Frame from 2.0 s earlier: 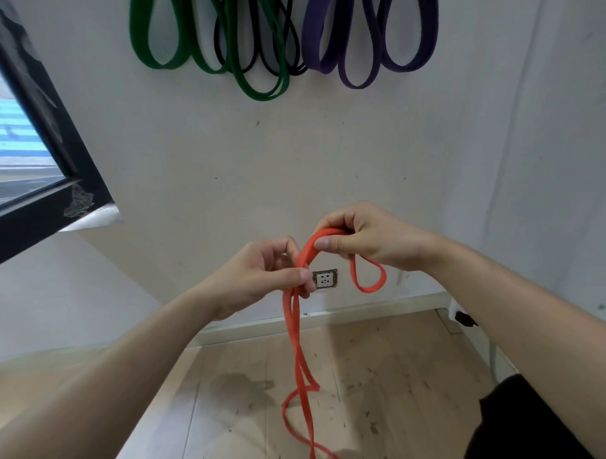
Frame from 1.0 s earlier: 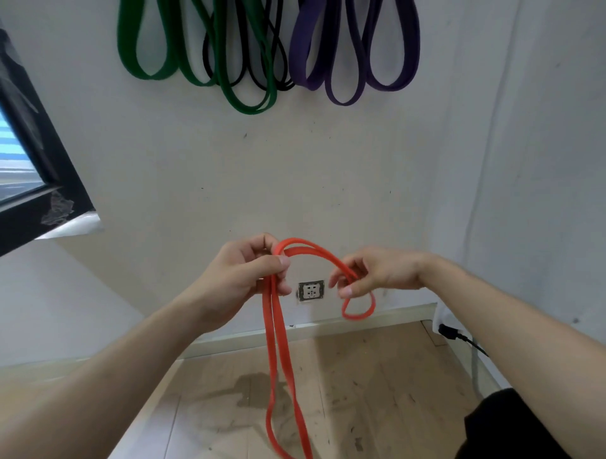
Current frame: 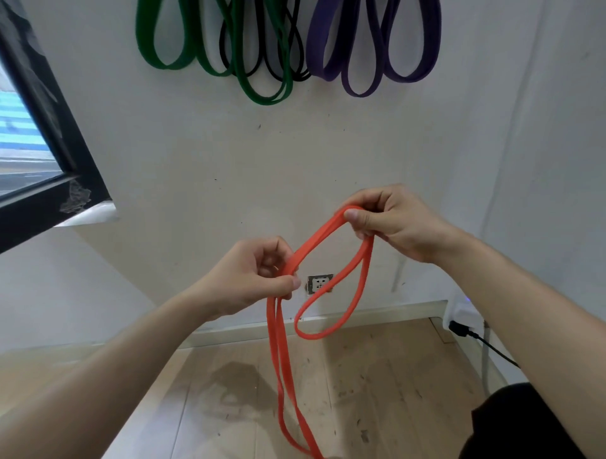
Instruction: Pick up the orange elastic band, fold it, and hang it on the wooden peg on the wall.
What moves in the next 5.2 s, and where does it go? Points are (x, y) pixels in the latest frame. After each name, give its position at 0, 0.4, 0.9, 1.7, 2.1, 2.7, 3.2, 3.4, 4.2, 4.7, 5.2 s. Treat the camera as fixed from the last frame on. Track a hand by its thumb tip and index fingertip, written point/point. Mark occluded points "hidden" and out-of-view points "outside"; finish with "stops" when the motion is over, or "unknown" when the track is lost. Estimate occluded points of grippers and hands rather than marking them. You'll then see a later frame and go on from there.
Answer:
orange elastic band: (288, 270) (287, 273) (290, 313) (291, 264) (292, 261) (304, 241) (307, 246) (307, 251) (330, 223) (326, 242) (340, 210)
left hand: (297, 286)/(290, 273) (292, 287)/(290, 274) (297, 290)/(298, 277) (310, 282)/(302, 273) (310, 289)/(306, 275) (299, 290)/(298, 269) (311, 289)/(306, 268) (303, 294)/(303, 274) (301, 293)/(302, 264) (300, 298)/(304, 270) (288, 294)/(291, 270)
right hand: (348, 215)/(337, 216) (350, 252)/(344, 253) (309, 255)/(303, 258) (355, 245)/(349, 243) (313, 258)/(308, 253) (371, 204)/(364, 205) (333, 289)/(320, 278) (311, 256)/(305, 252) (359, 229)/(354, 225) (323, 250)/(315, 242) (370, 192)/(366, 190)

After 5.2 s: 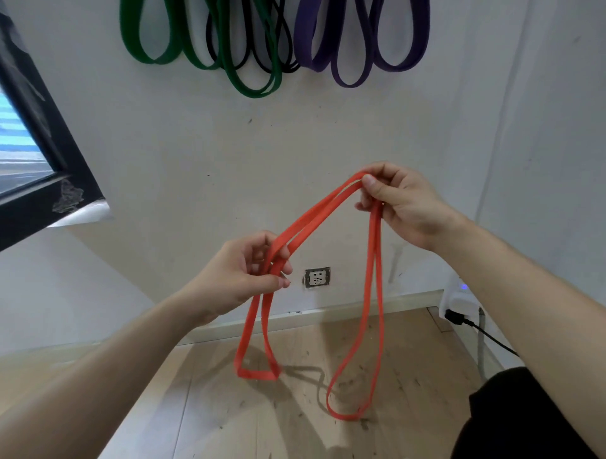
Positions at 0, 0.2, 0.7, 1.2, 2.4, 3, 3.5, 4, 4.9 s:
orange elastic band: (331, 202) (335, 219) (334, 215) (328, 210) (327, 216) (326, 224) (350, 211) (321, 294) (358, 252)
left hand: (282, 286)/(284, 262) (286, 285)/(286, 261) (292, 269)/(285, 258) (278, 245)/(285, 251) (307, 240)/(317, 235) (307, 263)/(308, 271) (298, 275)/(299, 272) (302, 269)/(305, 262) (294, 265)/(300, 264)
right hand: (361, 182)/(357, 181) (366, 211)/(360, 210) (362, 219)/(358, 214) (359, 215)/(356, 207) (331, 224)/(323, 215) (333, 225)/(321, 219) (370, 202)/(363, 195) (321, 280)/(300, 269) (357, 190)/(346, 189)

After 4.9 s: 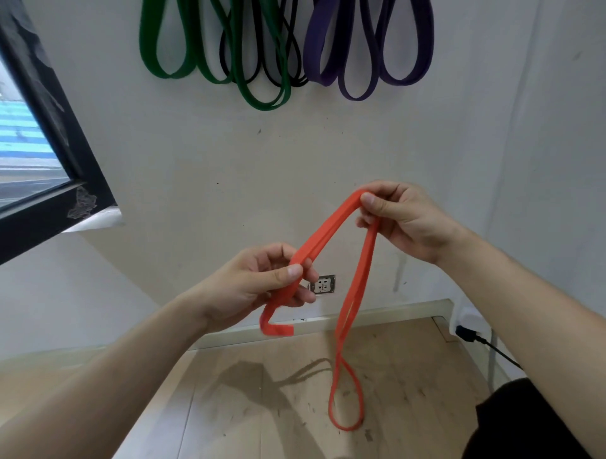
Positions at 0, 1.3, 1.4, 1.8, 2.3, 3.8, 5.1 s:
orange elastic band: (365, 260) (337, 294) (344, 293) (369, 282) (373, 279) (319, 271) (293, 302)
left hand: (302, 272)/(308, 271) (296, 260)/(307, 254) (295, 255)/(298, 249) (266, 302)/(280, 293) (259, 254)/(255, 244) (219, 208)/(229, 227) (257, 222)/(262, 219)
right hand: (364, 200)/(353, 199) (312, 244)/(304, 241) (318, 240)/(311, 237) (350, 218)/(342, 217) (353, 219)/(348, 220) (323, 289)/(319, 288) (291, 298)/(284, 277)

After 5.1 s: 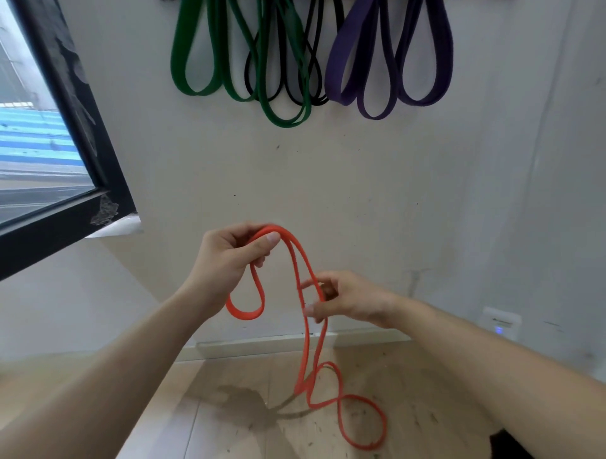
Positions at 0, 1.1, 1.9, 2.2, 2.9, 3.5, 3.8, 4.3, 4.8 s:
orange elastic band: (308, 317) (345, 241) (336, 272) (305, 255) (299, 235) (299, 236) (292, 241) (318, 288) (338, 292)
left hand: (276, 236)/(280, 233) (254, 310)/(257, 303) (313, 247)/(310, 252) (252, 229)/(252, 239) (292, 256)/(293, 251) (284, 246)/(288, 246) (288, 258)/(294, 255) (339, 295)/(343, 287) (341, 332)/(344, 328)
right hand: (305, 313)/(298, 292) (350, 255)/(350, 254) (339, 297)/(330, 286) (340, 299)/(331, 288) (307, 242)/(300, 232) (306, 249)/(296, 229) (305, 237)/(291, 231) (318, 222)/(306, 212) (376, 185)/(364, 176)

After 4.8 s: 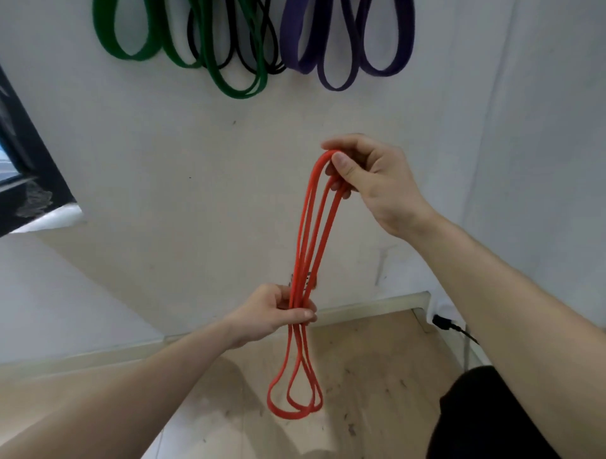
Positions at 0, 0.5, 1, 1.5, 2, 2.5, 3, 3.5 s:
orange elastic band: (303, 274) (265, 252) (257, 299) (272, 253) (304, 129) outside outside outside
left hand: (310, 314)/(312, 310) (260, 269)/(260, 268) (265, 274)/(267, 271) (255, 288)/(254, 281) (273, 133)/(279, 137) outside outside outside
right hand: (337, 160)/(325, 150) (373, 245)/(368, 241) (264, 290)/(260, 270) (293, 249)/(294, 256) (333, 157)/(334, 116) outside outside outside

